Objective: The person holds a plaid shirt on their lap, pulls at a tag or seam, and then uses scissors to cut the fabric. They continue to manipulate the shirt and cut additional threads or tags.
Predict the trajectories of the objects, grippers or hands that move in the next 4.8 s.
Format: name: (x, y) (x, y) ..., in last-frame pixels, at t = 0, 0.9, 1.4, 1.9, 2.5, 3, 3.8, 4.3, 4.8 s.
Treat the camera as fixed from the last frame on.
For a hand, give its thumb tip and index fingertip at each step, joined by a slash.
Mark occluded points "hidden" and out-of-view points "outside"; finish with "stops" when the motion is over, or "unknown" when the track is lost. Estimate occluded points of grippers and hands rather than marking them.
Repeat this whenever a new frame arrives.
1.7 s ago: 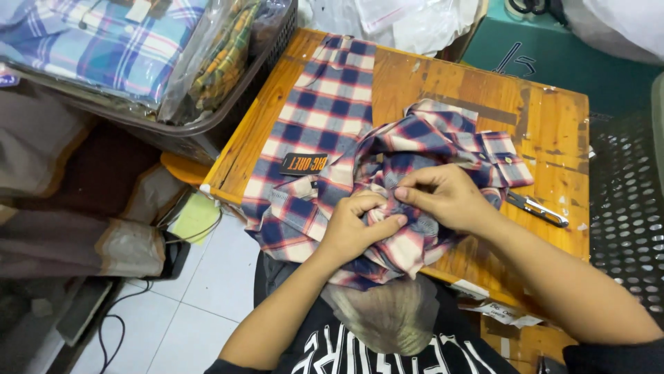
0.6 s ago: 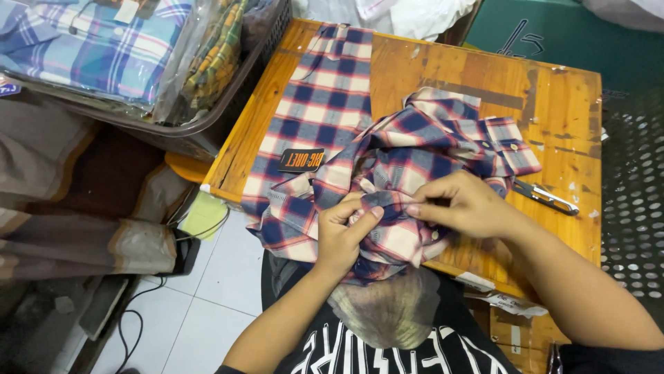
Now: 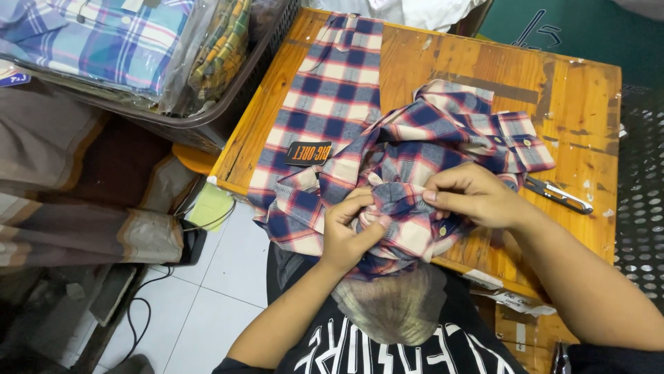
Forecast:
navy, cream and red plaid shirt: (389, 166) (391, 165) (393, 165) (395, 162) (404, 163) (396, 163) stops
left hand: (387, 220)/(380, 213) (398, 215)/(385, 225) (392, 203)/(388, 216) (364, 196)/(369, 198) (414, 228)/(399, 231) (334, 168)/(335, 182) (397, 222)/(391, 179) (394, 218)/(392, 215) (396, 233)/(397, 233)
right hand: (425, 197)/(430, 213) (417, 179)/(419, 203) (418, 203)/(431, 213) (407, 230)/(418, 228) (410, 213)/(409, 225) (405, 225)/(400, 225) (408, 232)/(415, 236) (417, 240)/(418, 232) (421, 238)/(431, 250)

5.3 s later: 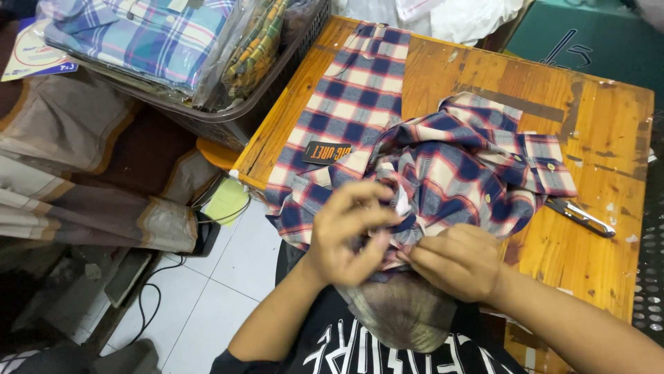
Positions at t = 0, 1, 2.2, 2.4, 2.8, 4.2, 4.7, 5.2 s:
navy, cream and red plaid shirt: (410, 172) (402, 178) (411, 177) (408, 178) (407, 175) (405, 175) (406, 177) (409, 131)
left hand: (387, 232)/(396, 221) (391, 195)/(393, 191) (390, 189)/(397, 156) (404, 202)/(404, 184) (407, 196)/(409, 191) (406, 220)/(413, 227) (436, 224)/(427, 185) (428, 119)/(424, 125)
right hand: (410, 255)/(409, 252) (447, 216)/(449, 220) (459, 191)/(460, 192) (479, 187)/(448, 189) (457, 200)/(464, 199) (461, 238)/(444, 235) (448, 202)/(446, 200) (426, 106)/(418, 88)

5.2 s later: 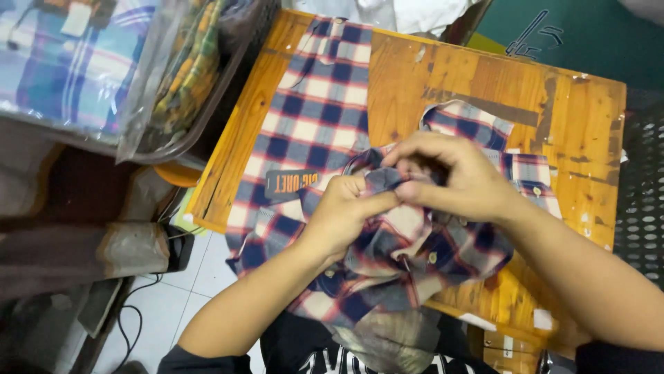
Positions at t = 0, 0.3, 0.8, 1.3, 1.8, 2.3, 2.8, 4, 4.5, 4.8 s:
navy, cream and red plaid shirt: (382, 208) (391, 179) (398, 189) (391, 139) (386, 162) (381, 161) (381, 164) (365, 151) stops
large black scissors: (547, 8) (547, 8) (547, 8) outside (552, 11) (543, 60) (469, 171) (438, 171) stops
left hand: (401, 189)/(397, 195) (402, 160)/(399, 164) (379, 171)/(355, 173) (399, 141)/(401, 141) (388, 153)/(390, 149) (386, 145)/(383, 148) (391, 153)/(395, 149) (386, 137)/(394, 129) (386, 139)/(392, 130) (387, 142)/(392, 136)
right hand: (398, 192)/(388, 165) (380, 127)/(381, 124) outside (562, 15)/outside (558, 24)/(555, 7) (543, 68)/(547, 34) (468, 180)/(441, 154) (446, 190)/(421, 160) (448, 181)/(422, 161) (443, 185)/(420, 156)

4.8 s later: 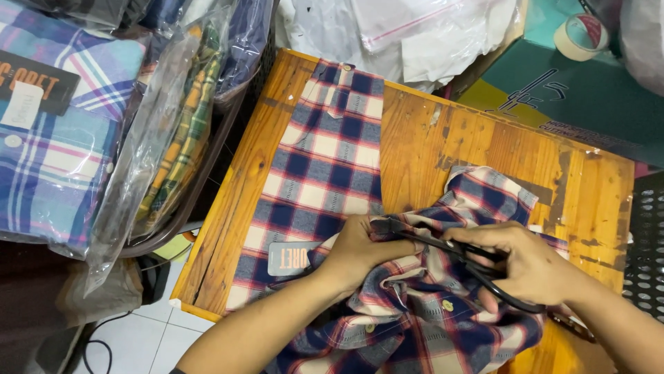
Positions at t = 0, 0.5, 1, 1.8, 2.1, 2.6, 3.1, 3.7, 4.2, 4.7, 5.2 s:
navy, cream and red plaid shirt: (389, 260) (389, 260) (388, 260) (389, 263) (388, 264) (387, 263) (386, 263) (390, 264) (393, 264) (405, 266) (412, 261)
large black scissors: (465, 258) (464, 256) (459, 255) (458, 259) (461, 260) (458, 261) (457, 261) (483, 219) (444, 166) (506, 224) (480, 212)
left hand: (420, 246)/(424, 234) (421, 251)/(427, 231) (424, 254)/(427, 234) (425, 264)/(422, 254) (428, 271)/(420, 265) (425, 275)/(409, 270) (423, 273)/(397, 268) (433, 290)/(425, 283) (435, 284)/(431, 278) (438, 260)/(432, 252) (437, 239)/(437, 230)
right hand: (486, 304)/(447, 231) (484, 301)/(441, 234) (472, 298)/(438, 237) (474, 295)/(432, 240) (472, 279)/(435, 251) (464, 294)/(438, 246) (463, 296)/(440, 247) (481, 253)/(465, 202) (423, 180)/(422, 154) (471, 268)/(486, 227) (438, 236)/(460, 211)

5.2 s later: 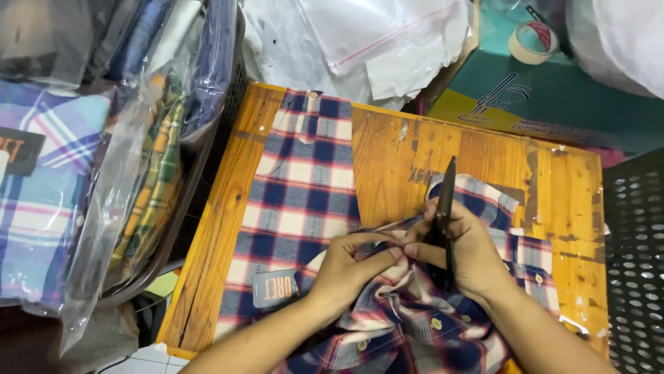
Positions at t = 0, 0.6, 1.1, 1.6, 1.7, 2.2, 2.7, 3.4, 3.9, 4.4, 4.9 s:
navy, cream and red plaid shirt: (384, 278) (360, 260) (362, 263) (362, 266) (363, 266) (363, 267) stops
large black scissors: (443, 223) (454, 249) (431, 262) (435, 266) (434, 264) (432, 265) (429, 267) (427, 267) (428, 268) (424, 269) (422, 270)
left hand: (402, 254)/(403, 245) (382, 255)/(382, 244) (382, 262)/(382, 246) (385, 265)/(385, 254) (386, 265)/(386, 252) (385, 267)/(387, 252) (392, 273)/(391, 257) (392, 271)/(377, 276) (393, 274)/(363, 283) (396, 277)/(387, 277) (400, 280)/(385, 283)
right hand: (409, 249)/(426, 223) (456, 306)/(430, 214) (431, 313)/(404, 244) (434, 307)/(414, 254) (431, 309)/(412, 252) (431, 305)/(409, 254) (426, 318)/(408, 256) (427, 304)/(407, 257) (423, 308)/(405, 259) (416, 309)/(400, 262) (415, 298)/(405, 283)

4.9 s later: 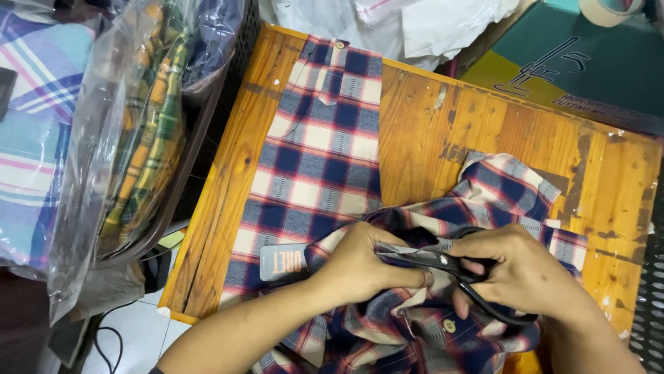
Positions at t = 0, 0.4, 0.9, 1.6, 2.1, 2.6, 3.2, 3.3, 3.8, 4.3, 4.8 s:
navy, cream and red plaid shirt: (390, 264) (391, 266) (397, 270) (397, 269) (399, 270) (403, 271) (403, 267) stops
large black scissors: (456, 267) (460, 263) (466, 247) (487, 226) (462, 240) (469, 226) (483, 261) (481, 265) (473, 266) (471, 265) (466, 265)
left hand: (432, 278)/(414, 280) (428, 276)/(434, 259) (435, 285)/(413, 237) (421, 253)/(428, 240) (423, 265)/(427, 259) (438, 261)/(416, 282) (420, 261)/(428, 256) (421, 267)/(423, 260) (421, 269)/(414, 272) (422, 265)/(416, 268) (422, 264)/(422, 264)
right hand: (444, 297)/(435, 280) (446, 283)/(426, 266) (440, 276)/(443, 231) (449, 256)/(459, 210) (426, 264)/(444, 224) (433, 243)/(452, 226) (471, 314)/(452, 236) (472, 322)/(449, 242) (462, 322)/(443, 250) (461, 309)/(445, 253) (452, 321)/(441, 257)

